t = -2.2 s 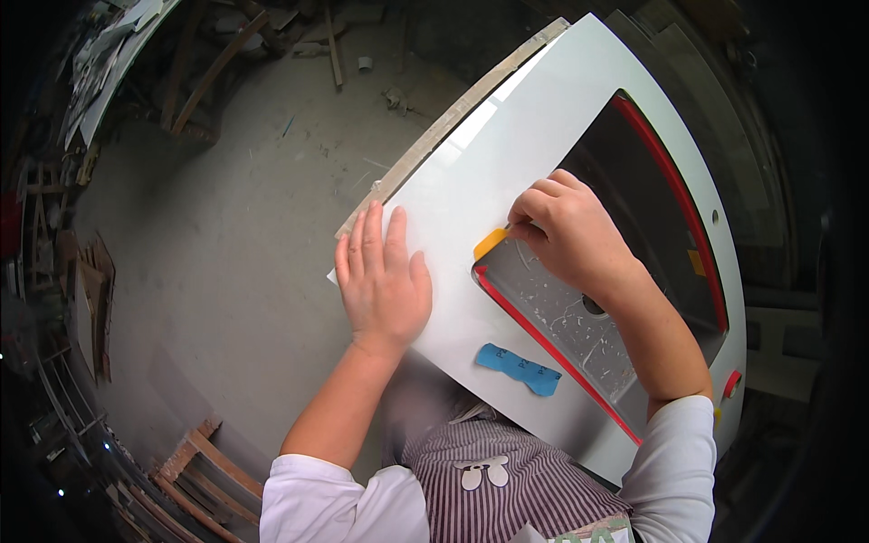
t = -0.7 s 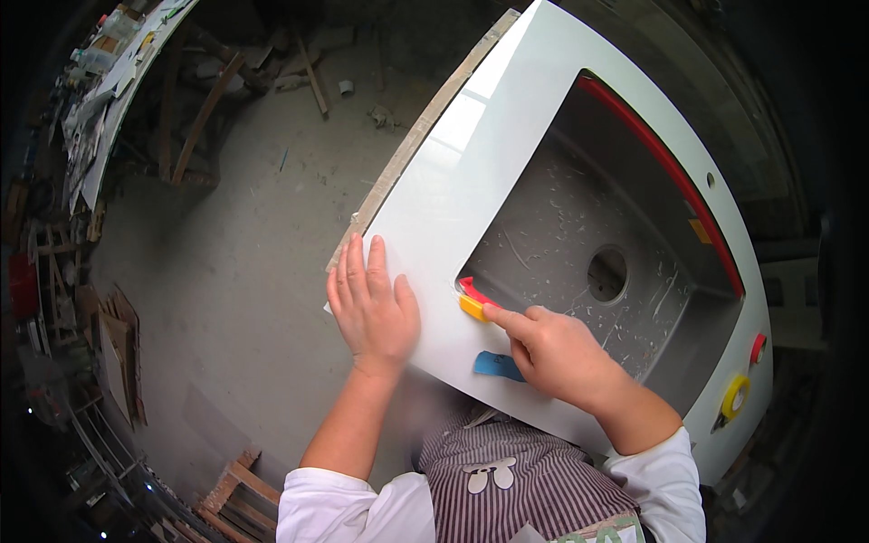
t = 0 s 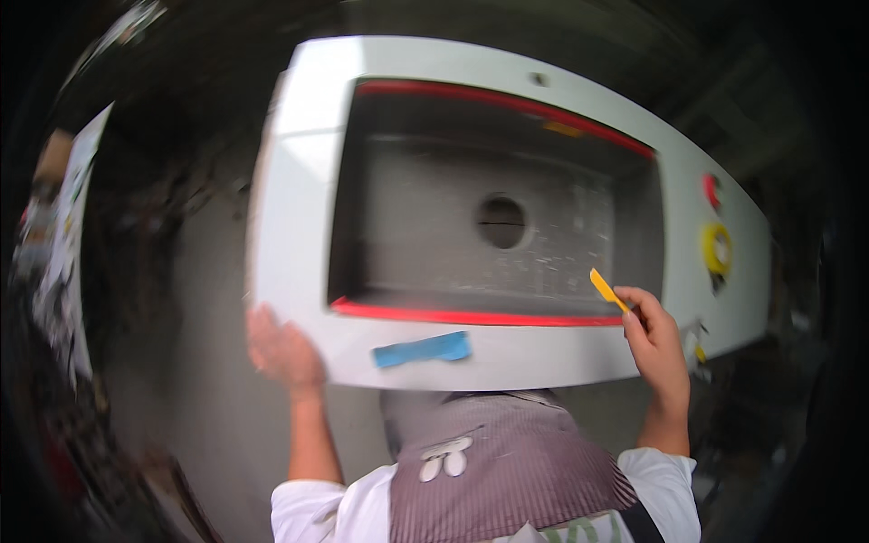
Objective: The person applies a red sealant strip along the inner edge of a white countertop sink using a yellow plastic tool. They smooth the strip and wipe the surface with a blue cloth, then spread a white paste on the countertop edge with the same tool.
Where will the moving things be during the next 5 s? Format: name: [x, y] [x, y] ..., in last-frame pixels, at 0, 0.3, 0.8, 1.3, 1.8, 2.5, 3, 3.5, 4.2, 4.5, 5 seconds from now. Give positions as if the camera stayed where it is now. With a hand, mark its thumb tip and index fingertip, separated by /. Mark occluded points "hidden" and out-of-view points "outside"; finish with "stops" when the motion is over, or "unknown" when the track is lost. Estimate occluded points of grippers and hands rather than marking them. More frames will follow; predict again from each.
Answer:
small yellow plastic scraper: [607, 289] [698, 336] [682, 360] [684, 347] [418, 326] [348, 322] [353, 322] [352, 323] [403, 392] [402, 380] [397, 375]
left hand: [285, 327]/[259, 308] [268, 328]/[247, 310] [257, 323]/[237, 304] [268, 328]/[247, 311] [294, 328]/[264, 309] [300, 330]/[269, 310] unknown
right hand: [630, 318]/[621, 294] [704, 352]/[705, 343] [688, 361]/[687, 364] [693, 350]/[692, 356] [454, 338]/[431, 323] [382, 331]/[362, 316] [392, 328]/[371, 315] [393, 331]/[369, 317] [436, 390]/[422, 384] [430, 383]/[422, 375] [423, 378]/[417, 370]

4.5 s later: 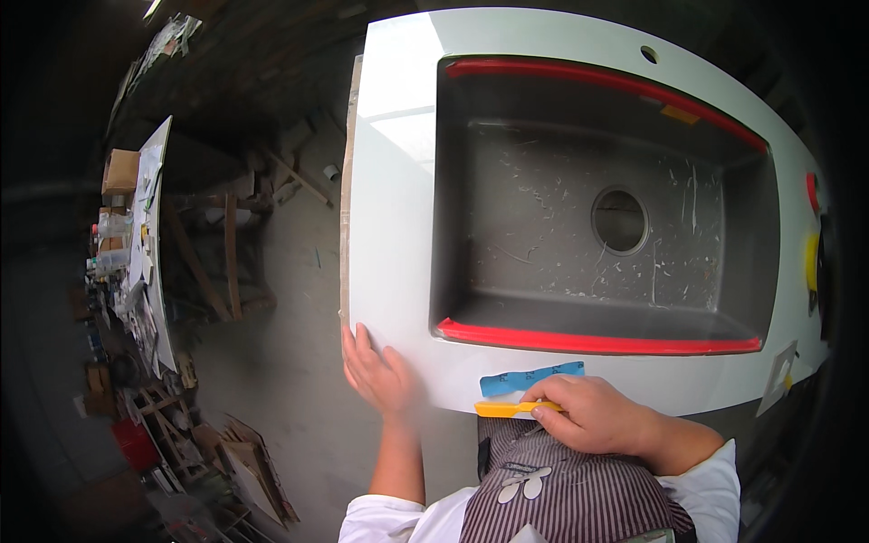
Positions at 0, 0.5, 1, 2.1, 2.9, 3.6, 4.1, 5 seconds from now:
small yellow plastic scraper: [509, 409] [504, 403] [504, 385] [524, 402] [443, 122] [466, 114] [442, 95] [443, 91]
left hand: [386, 352]/[357, 327] [380, 358]/[355, 331] [382, 360]/[355, 335] [378, 348]/[356, 326] [363, 151]/[368, 127] [375, 138]/[388, 119] stops
right hand: [538, 415]/[530, 403] [532, 410]/[526, 398] [529, 392]/[526, 381] [549, 412]/[542, 397] [454, 124]/[431, 101] [483, 140]/[476, 111] [454, 126]/[456, 96] [445, 119]/[451, 87]

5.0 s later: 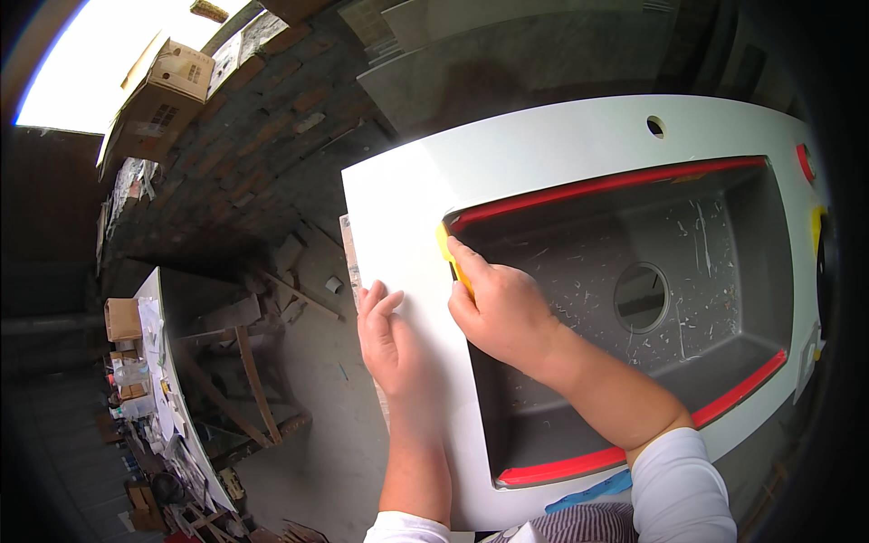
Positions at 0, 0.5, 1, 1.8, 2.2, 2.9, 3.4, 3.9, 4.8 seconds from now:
small yellow plastic scraper: [449, 251] [444, 257] [467, 312] [585, 460] [655, 439] [717, 407] [720, 391] [720, 388] [798, 391]
left hand: [391, 321]/[403, 296] [391, 320]/[401, 295] [396, 313]/[396, 284] [398, 304]/[385, 266] [385, 305]/[377, 267] [367, 309]/[361, 272] [357, 318]/[351, 277] [347, 317]/[335, 282] [318, 322]/[297, 305]
right hand: [461, 288]/[456, 243] [455, 295]/[453, 252] [485, 335]/[470, 291] [615, 474]/[594, 459] [672, 455]/[659, 438] [728, 420]/[717, 413] [736, 400]/[722, 396] [733, 398]/[720, 393] [797, 415]/[802, 397]

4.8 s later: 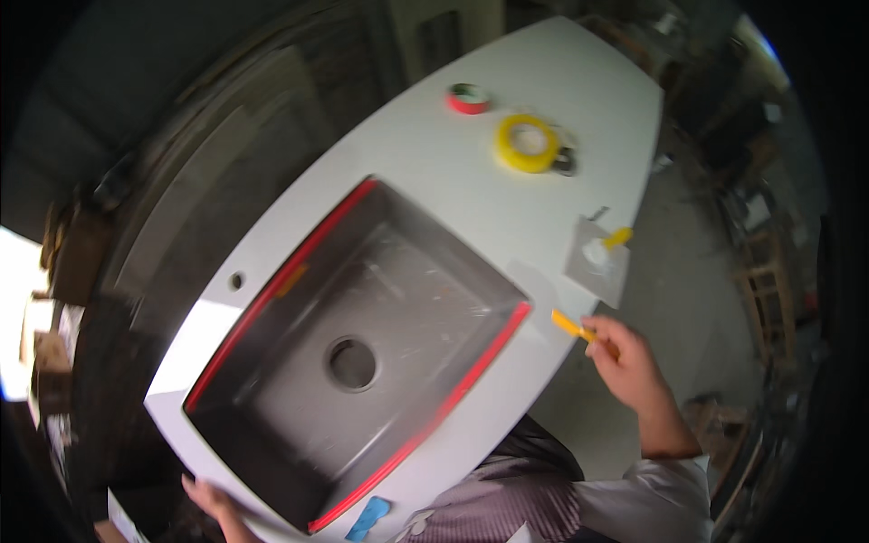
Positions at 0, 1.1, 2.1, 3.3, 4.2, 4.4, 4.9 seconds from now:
small yellow plastic scraper: [572, 326] [576, 206] [454, 165] [389, 210] [294, 255] [293, 258] [295, 250]
left hand: [196, 481]/[183, 476] outside [284, 468]/[277, 459] [357, 398]/[355, 399] [458, 479]/[456, 485] stops
right hand: [595, 345]/[587, 325] [597, 209]/[582, 207] [469, 177]/[462, 185] [418, 204]/[398, 200] [326, 240]/[301, 248] [323, 244]/[300, 252] [324, 234]/[305, 244]

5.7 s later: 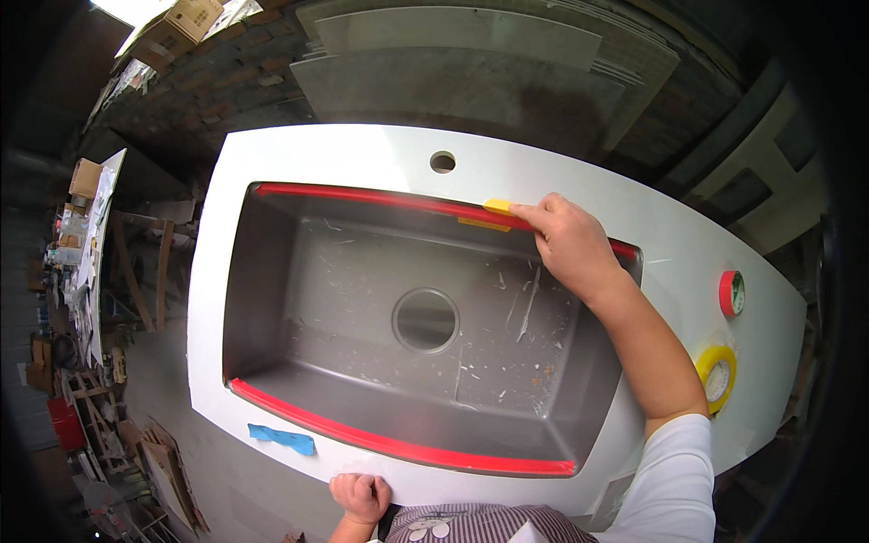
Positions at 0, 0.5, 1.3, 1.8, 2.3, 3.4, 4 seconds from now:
small yellow plastic scraper: [501, 208] [553, 222] [506, 499] [559, 456] [554, 397] [540, 219] [549, 221]
right hand: [541, 226]/[518, 212] [593, 251]/[574, 230] [532, 505]/[522, 490] [585, 474]/[577, 454] [584, 423]/[566, 400] [569, 248]/[554, 229] [574, 246]/[560, 229]

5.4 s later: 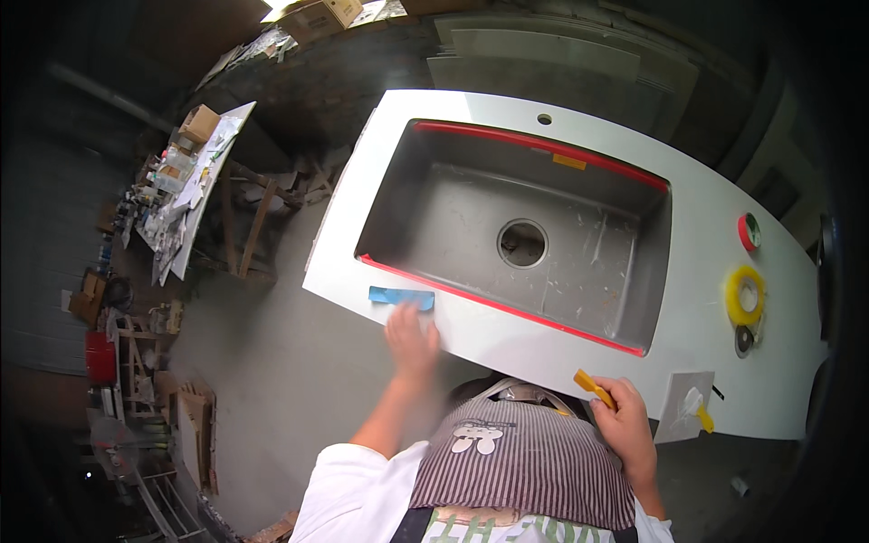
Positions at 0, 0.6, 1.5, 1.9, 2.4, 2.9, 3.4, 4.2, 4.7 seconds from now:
small yellow plastic scraper: [593, 388] [572, 479] [717, 473] [769, 406] [707, 461] [715, 510] [723, 513] [712, 451] [668, 445]
blue cloth strip: [402, 297] [473, 395] [714, 469] [758, 386] stops
gray square tile with white paste: [686, 406] [686, 406] [686, 406] [686, 406] [689, 410] [718, 470] [712, 473] [657, 412] [608, 405]
wide yellow putty knife: [703, 417] [703, 417] [703, 417] [703, 417] [707, 422] [726, 490] [727, 488] [704, 414] [665, 401]
left hand: [427, 324]/[414, 303] [457, 389]/[464, 388] [589, 411]/[598, 379] [613, 448]/[613, 432] [652, 438]/[653, 428] [673, 495]/[677, 484] [650, 424]/[673, 401] [428, 338]/[417, 313] [310, 292]/[299, 294]
right hand: [596, 404]/[598, 383] [557, 475]/[570, 481] [704, 469]/[706, 466] [759, 402]/[757, 400] [693, 461]/[692, 453] [700, 500]/[705, 490] [710, 506]/[707, 494] [683, 450]/[673, 433] [631, 449]/[625, 430]

